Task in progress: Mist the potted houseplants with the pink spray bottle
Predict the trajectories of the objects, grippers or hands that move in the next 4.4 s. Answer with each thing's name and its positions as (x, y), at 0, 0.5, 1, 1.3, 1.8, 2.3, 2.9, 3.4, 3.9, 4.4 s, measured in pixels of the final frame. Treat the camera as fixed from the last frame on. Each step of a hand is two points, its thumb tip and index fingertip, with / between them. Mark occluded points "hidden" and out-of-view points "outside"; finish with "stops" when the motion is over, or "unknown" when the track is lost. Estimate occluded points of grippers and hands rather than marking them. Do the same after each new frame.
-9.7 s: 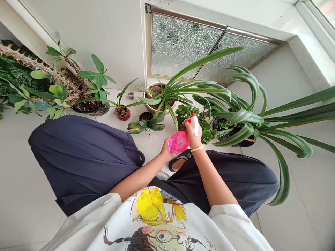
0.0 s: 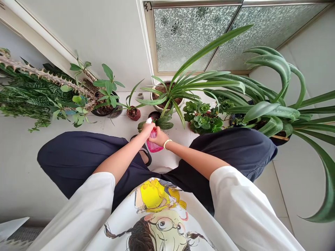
pink spray bottle: (153, 138) (154, 139) (154, 141) (156, 143) (159, 139) (161, 141) (162, 139) (168, 131) (161, 136) (169, 143)
left hand: (155, 127)/(153, 125) (157, 127)/(155, 125) (159, 130)/(158, 127) (162, 131)/(161, 129) (165, 128)/(164, 125) (170, 129)/(167, 126) (166, 127)/(164, 124) (165, 120)/(165, 118) (156, 135)/(165, 137) (165, 144)/(172, 143)
right hand: (149, 139)/(154, 130) (148, 140)/(155, 130) (148, 140)/(156, 131) (149, 142)/(159, 134) (153, 140)/(162, 130) (155, 140)/(164, 131) (157, 139)/(163, 129) (164, 134)/(169, 124) (160, 127)/(166, 122) (167, 129)/(169, 130)

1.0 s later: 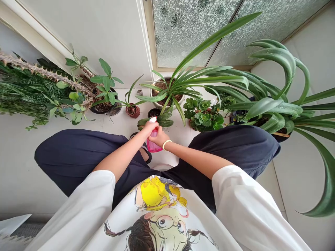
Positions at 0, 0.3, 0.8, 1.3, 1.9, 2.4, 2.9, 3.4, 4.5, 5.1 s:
pink spray bottle: (154, 138) (156, 140) (159, 137) (161, 139) (162, 136) (168, 128) (161, 133) (169, 141) (173, 144) (174, 143)
left hand: (159, 127)/(157, 124) (162, 129)/(161, 126) (165, 125)/(164, 123) (170, 126)/(167, 124) (166, 124)/(164, 121) (165, 117)/(165, 115) (156, 132)/(165, 135) (165, 141)/(172, 141) (168, 144)/(174, 143) (169, 144)/(175, 142)
right hand: (148, 138)/(156, 129) (149, 140)/(159, 132) (153, 137)/(162, 127) (155, 137)/(164, 129) (156, 136)/(163, 126) (164, 131)/(169, 121) (160, 124)/(166, 120) (167, 127)/(169, 127) unknown

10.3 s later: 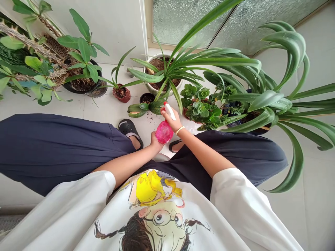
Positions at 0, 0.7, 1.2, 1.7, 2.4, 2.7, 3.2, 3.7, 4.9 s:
pink spray bottle: (165, 129) (168, 132) (168, 133) (168, 133) (168, 133) (168, 133) (168, 134) (169, 136) (169, 136)
left hand: (158, 130)/(163, 127) (161, 133)/(166, 130) (161, 134)/(167, 131) (160, 134)/(166, 131) (161, 134)/(167, 131) (161, 135)/(167, 132) (160, 135)/(166, 132) (162, 137)/(170, 134) (163, 137)/(170, 135)
right hand: (162, 110)/(162, 113) (161, 114)/(163, 118) (160, 116)/(163, 119) (161, 115)/(163, 117) (163, 115)/(165, 118) (162, 114)/(163, 117) (163, 116)/(163, 119) (165, 118)/(166, 121) (166, 119)/(167, 122)

